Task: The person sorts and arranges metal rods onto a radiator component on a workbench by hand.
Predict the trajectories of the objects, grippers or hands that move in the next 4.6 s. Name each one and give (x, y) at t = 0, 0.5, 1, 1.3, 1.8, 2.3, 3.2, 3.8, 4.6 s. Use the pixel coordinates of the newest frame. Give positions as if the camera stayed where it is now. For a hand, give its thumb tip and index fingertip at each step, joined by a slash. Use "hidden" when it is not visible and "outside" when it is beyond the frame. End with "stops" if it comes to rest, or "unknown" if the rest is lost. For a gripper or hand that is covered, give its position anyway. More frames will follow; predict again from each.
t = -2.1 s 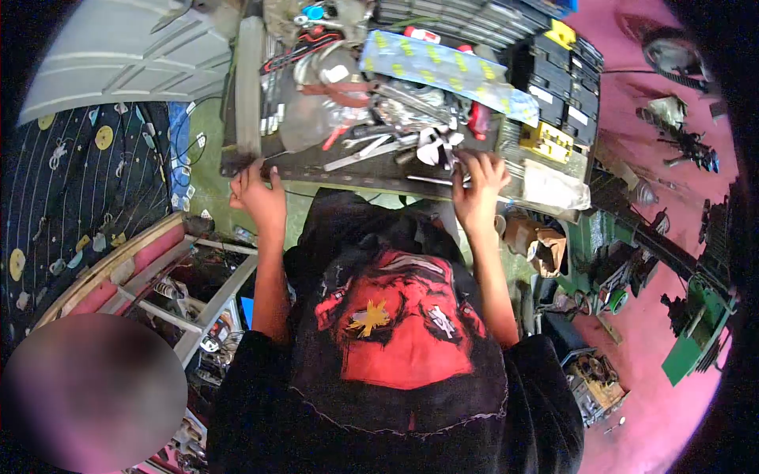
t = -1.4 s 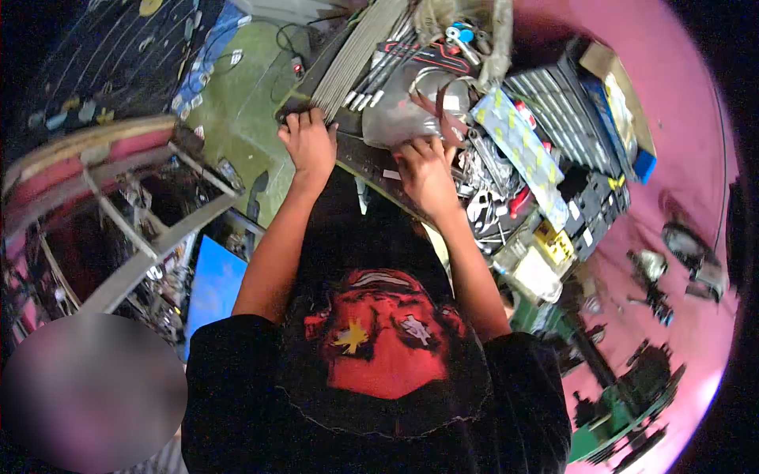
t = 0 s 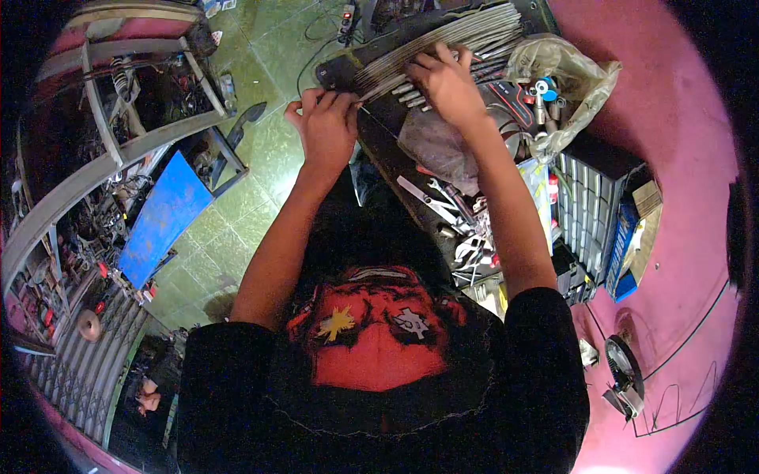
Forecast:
bunch of thin metal rods: hidden hidden (384, 92) (375, 99) (378, 109) (304, 81) (321, 76) (324, 87) (328, 89)
left hand: (353, 108)/(352, 100) (349, 109)/(348, 103) (343, 118)/(344, 105) (354, 119)/(359, 107) (352, 125)/(357, 114) (265, 113)/(266, 107) (283, 103)/(284, 95) (286, 115)/(288, 107) (288, 121)/(287, 113)
right hand: (423, 77)/(411, 66) (418, 78)/(408, 70) (405, 94)/(397, 85) (396, 117)/(382, 104) (418, 114)/(402, 99) (440, 86)/(431, 70) (429, 83)/(420, 70) (428, 84)/(422, 72) (422, 85)/(414, 74)

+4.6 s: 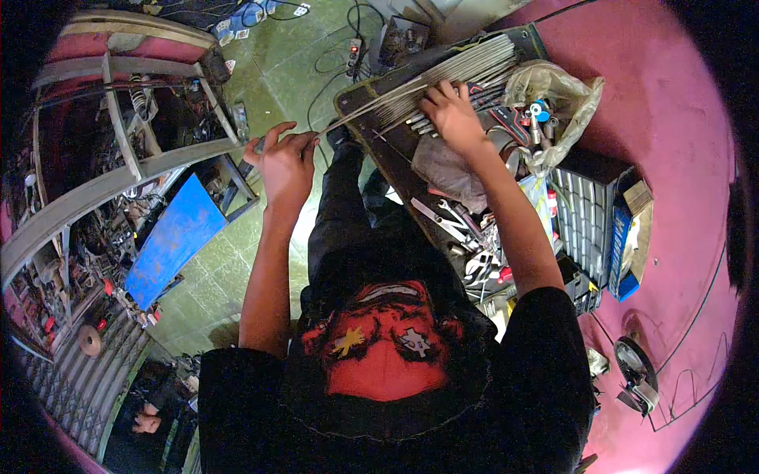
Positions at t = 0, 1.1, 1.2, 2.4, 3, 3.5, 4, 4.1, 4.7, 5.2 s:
bunch of thin metal rods: (350, 116) (345, 125) (345, 124) (388, 123) (361, 114) (353, 120) (354, 120) (353, 120) (374, 99) (385, 111)
left hand: (314, 144)/(313, 137) (307, 151)/(308, 147) (307, 150)/(307, 145) (375, 136)/(376, 128) (321, 143)/(323, 138) (318, 150)/(318, 143) (321, 149)/(318, 143) (320, 148)/(317, 142) (341, 116)/(342, 110) (360, 123)/(366, 114)
right hand: (431, 113)/(423, 104) (441, 109)/(431, 95) (442, 112)/(430, 99) (406, 143)/(399, 133) (451, 120)/(444, 109) (439, 109)/(432, 101) (437, 108)/(429, 96) (438, 108)/(430, 95) (412, 130)/(402, 119) (406, 130)/(400, 120)

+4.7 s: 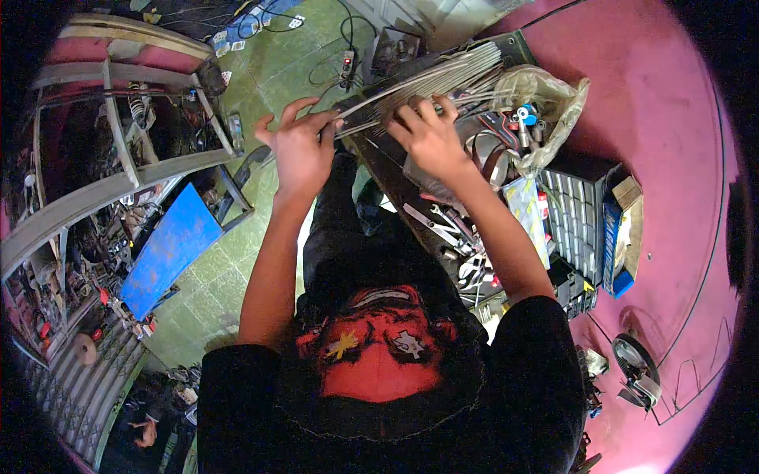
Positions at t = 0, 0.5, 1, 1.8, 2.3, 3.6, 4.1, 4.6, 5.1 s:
bunch of thin metal rods: (365, 105) (376, 118) (391, 133) (387, 145) (398, 195) (487, 318) (519, 357) (522, 375) (487, 386)
clear plastic sleeve: hidden hidden hidden hidden hidden (485, 329) (485, 329) (479, 309) (473, 299)
left hand: (334, 123)/(335, 117) (352, 129)/(357, 121) (368, 146)/(373, 135) (354, 155)/(358, 144) (362, 203)/(363, 191) (450, 310)/(453, 307) (484, 368)/(487, 364) (490, 383)/(497, 381) (498, 366)/(502, 366)
right hand: (402, 135)/(393, 125) (396, 135)/(390, 126) (421, 139)/(409, 121) (427, 149)/(419, 139) (435, 207)/(430, 195) (473, 317)/(472, 319) (507, 361)/(504, 359) (510, 383)/(511, 381) (480, 396)/(483, 392)

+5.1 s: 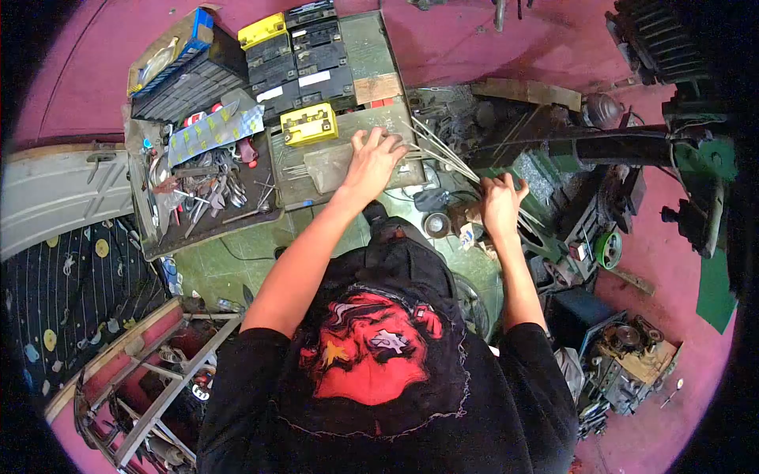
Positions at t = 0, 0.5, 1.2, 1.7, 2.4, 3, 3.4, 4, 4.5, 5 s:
bunch of thin metal rods: (472, 175) (467, 178) (438, 152) (396, 155) (387, 156) (383, 160) hidden hidden hidden hidden
left hand: (392, 158)/(402, 149) (389, 160)/(397, 155) (394, 164)/(402, 159) (360, 171)/(356, 149) (354, 165)/(359, 158) (364, 167)/(371, 157) (366, 167)/(372, 159) (371, 177)/(376, 152) (295, 214)/(282, 193) (210, 252)/(201, 247)
right hand: (489, 194)/(484, 186) (483, 194)/(484, 186) (452, 155)/(449, 154) (401, 160)/(396, 156) (423, 160)/(424, 140) (443, 154)/(441, 148) (444, 175)/(450, 159) (437, 164)/(440, 156) (433, 173)/(438, 151) (312, 173)/(311, 155)

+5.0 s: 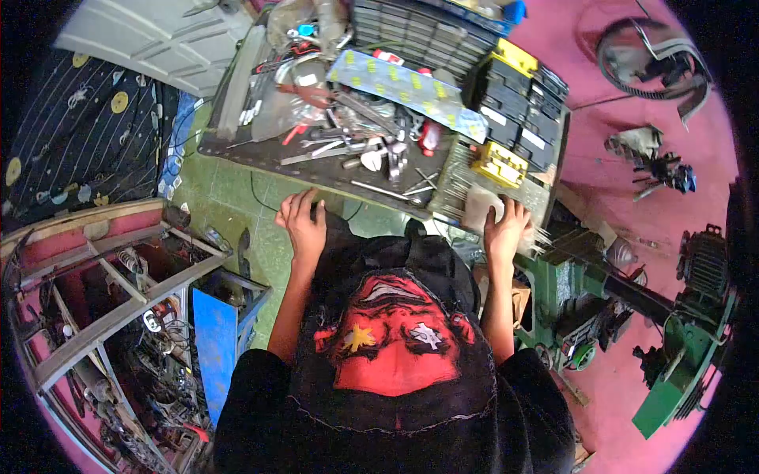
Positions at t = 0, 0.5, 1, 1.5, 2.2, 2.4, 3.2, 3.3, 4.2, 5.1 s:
bunch of thin metal rods: hidden hidden hidden hidden hidden hidden (217, 96) (218, 102) (197, 116) (209, 103)
left hand: (322, 204)/(315, 191) (232, 193)/(228, 181) (227, 159)/(217, 150) (222, 122)/(216, 119) (223, 119)/(223, 116) (223, 120)/(222, 118) (221, 124)/(221, 121) (218, 134)/(217, 129) (195, 145)/(193, 147) (205, 128)/(205, 127)
right hand: (493, 210)/(502, 196) (337, 192)/(340, 176) (283, 125)/(271, 117) (232, 83)/(227, 86) (238, 82)/(234, 81) (228, 84)/(227, 87) (228, 94)/(225, 98) (231, 90)/(225, 93) (237, 77)/(226, 82) (221, 94)/(216, 95)

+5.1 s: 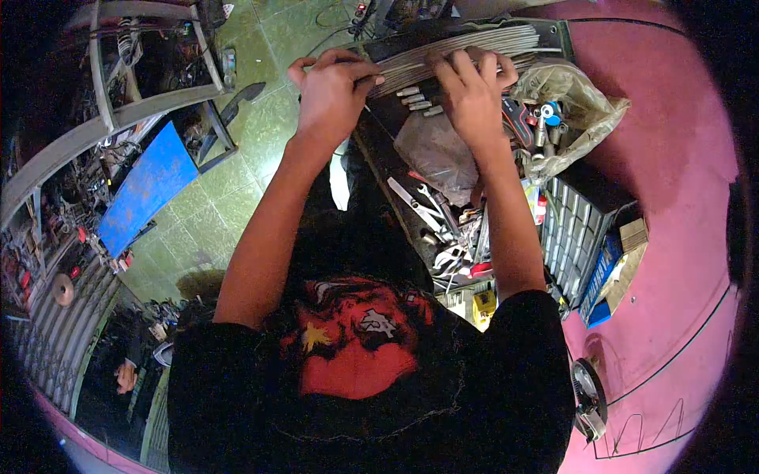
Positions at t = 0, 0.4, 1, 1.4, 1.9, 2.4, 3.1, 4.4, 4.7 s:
bunch of thin metal rods: (417, 59) (409, 63) (378, 51) (386, 37) (407, 59) (369, 47) (375, 35) (370, 40) (367, 34)
left hand: (376, 79)/(374, 71) (370, 88)/(369, 76) (332, 83)/(333, 74) (345, 70)/(340, 61) (365, 82)/(368, 71) (324, 80)/(325, 72) (331, 67)/(326, 58) (325, 71)/(325, 63) (324, 67)/(323, 60)
right hand: (444, 79)/(435, 65) (433, 85)/(428, 72) (457, 51)/(443, 33) (443, 64)/(430, 52) (419, 85)/(414, 74) (462, 54)/(449, 32) (451, 49)/(434, 32) (456, 47)/(443, 33) (445, 47)/(438, 39)

